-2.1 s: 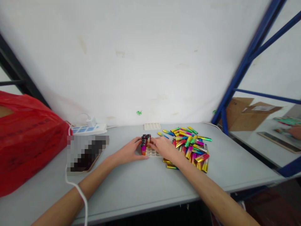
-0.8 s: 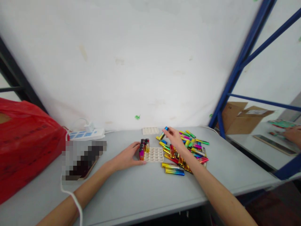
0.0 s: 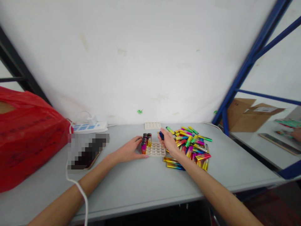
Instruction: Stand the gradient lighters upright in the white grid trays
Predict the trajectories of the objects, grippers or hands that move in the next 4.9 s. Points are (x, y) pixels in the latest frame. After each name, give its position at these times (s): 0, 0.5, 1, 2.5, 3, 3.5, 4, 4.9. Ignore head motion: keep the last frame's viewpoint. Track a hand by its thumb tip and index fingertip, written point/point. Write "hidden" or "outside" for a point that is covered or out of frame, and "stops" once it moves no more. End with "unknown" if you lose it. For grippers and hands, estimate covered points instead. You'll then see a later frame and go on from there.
blue-gold gradient lighter: (162, 136) (152, 143) (150, 141) (149, 143) (149, 143) (149, 143) hidden hidden
blue-gold gradient lighter: (163, 135) (163, 135) (163, 135) (166, 132) (166, 133) (156, 145) (149, 145) (148, 144)
right hand: (160, 127)/(160, 140) (149, 139)/(151, 141) (148, 145)/(153, 144) (165, 125)/(162, 127) (164, 125)/(166, 137) (152, 138)/(156, 141) (147, 145)/(151, 147) (162, 142)/(162, 141)

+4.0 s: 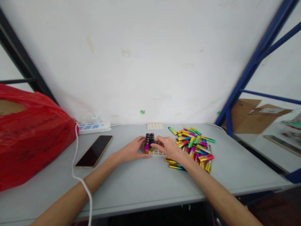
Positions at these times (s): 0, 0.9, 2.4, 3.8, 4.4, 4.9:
green-gold gradient lighter: hidden (165, 140) (165, 136) (150, 148) stops
silver-gold gradient lighter: hidden hidden hidden (171, 142) (169, 134) (167, 128)
right hand: (150, 144)/(154, 147) (165, 142)/(165, 141) (163, 127)/(163, 139) (167, 146)/(167, 142) (168, 130)/(171, 130) (170, 131)/(168, 124)

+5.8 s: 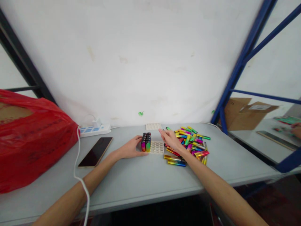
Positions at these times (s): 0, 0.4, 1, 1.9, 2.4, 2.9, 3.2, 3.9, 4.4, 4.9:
silver-gold gradient lighter: (163, 132) (162, 133) (154, 138) stops
red-gold gradient lighter: hidden hidden hidden hidden (167, 138) (165, 132) (165, 135) (164, 136) (159, 139) (156, 140)
right hand: (159, 130)/(164, 139) (157, 132)/(161, 138) (152, 140)/(154, 142) (159, 141)/(159, 141) (166, 140)/(166, 140) (159, 129)/(161, 135) (158, 132)/(165, 140) (159, 135)/(163, 140) (155, 134)/(160, 140) (154, 143)/(157, 142)

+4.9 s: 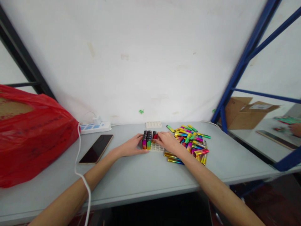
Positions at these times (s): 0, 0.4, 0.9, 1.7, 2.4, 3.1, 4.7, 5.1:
silver-gold gradient lighter: (172, 156) (172, 156) (171, 151) (163, 131) (167, 126) (164, 132) (153, 140) (153, 140)
blue-gold gradient lighter: hidden hidden hidden hidden hidden hidden (177, 132) (173, 126)
right hand: (154, 140)/(157, 140) (162, 150)/(164, 148) (166, 153)/(167, 151) (164, 126)/(168, 128) (163, 124)/(165, 132) (159, 131)/(162, 137) (177, 134)/(177, 134) (171, 123)/(173, 121)

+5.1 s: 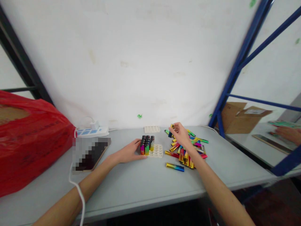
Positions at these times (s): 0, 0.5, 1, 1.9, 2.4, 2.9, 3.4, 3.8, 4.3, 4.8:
blue-gold gradient lighter: (171, 131) (163, 130) (165, 133) (156, 148) (152, 145) stops
green-gold gradient lighter: (167, 132) (167, 132) (167, 132) (167, 132) (167, 132) (167, 132) (164, 137) (166, 130) (165, 136) (157, 143)
right hand: (169, 128)/(171, 126) (164, 132)/(166, 128) (159, 132)/(162, 138) (153, 141)/(157, 147) (148, 148)/(154, 148) (165, 136)/(164, 133) (166, 138)/(163, 135) (162, 130)/(163, 133) (159, 134)/(164, 142) (154, 137)/(156, 142)

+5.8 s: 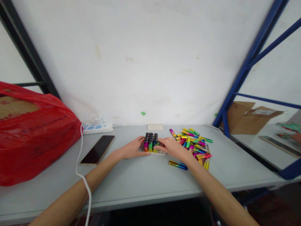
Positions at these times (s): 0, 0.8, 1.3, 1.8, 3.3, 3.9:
green-gold gradient lighter: hidden hidden (185, 131) (176, 125) (162, 137) (160, 138)
right hand: (154, 148)/(158, 148) (184, 136)/(188, 135) (181, 130)/(181, 130) (174, 127)/(173, 125) (160, 139)/(161, 139) (162, 144)/(163, 142)

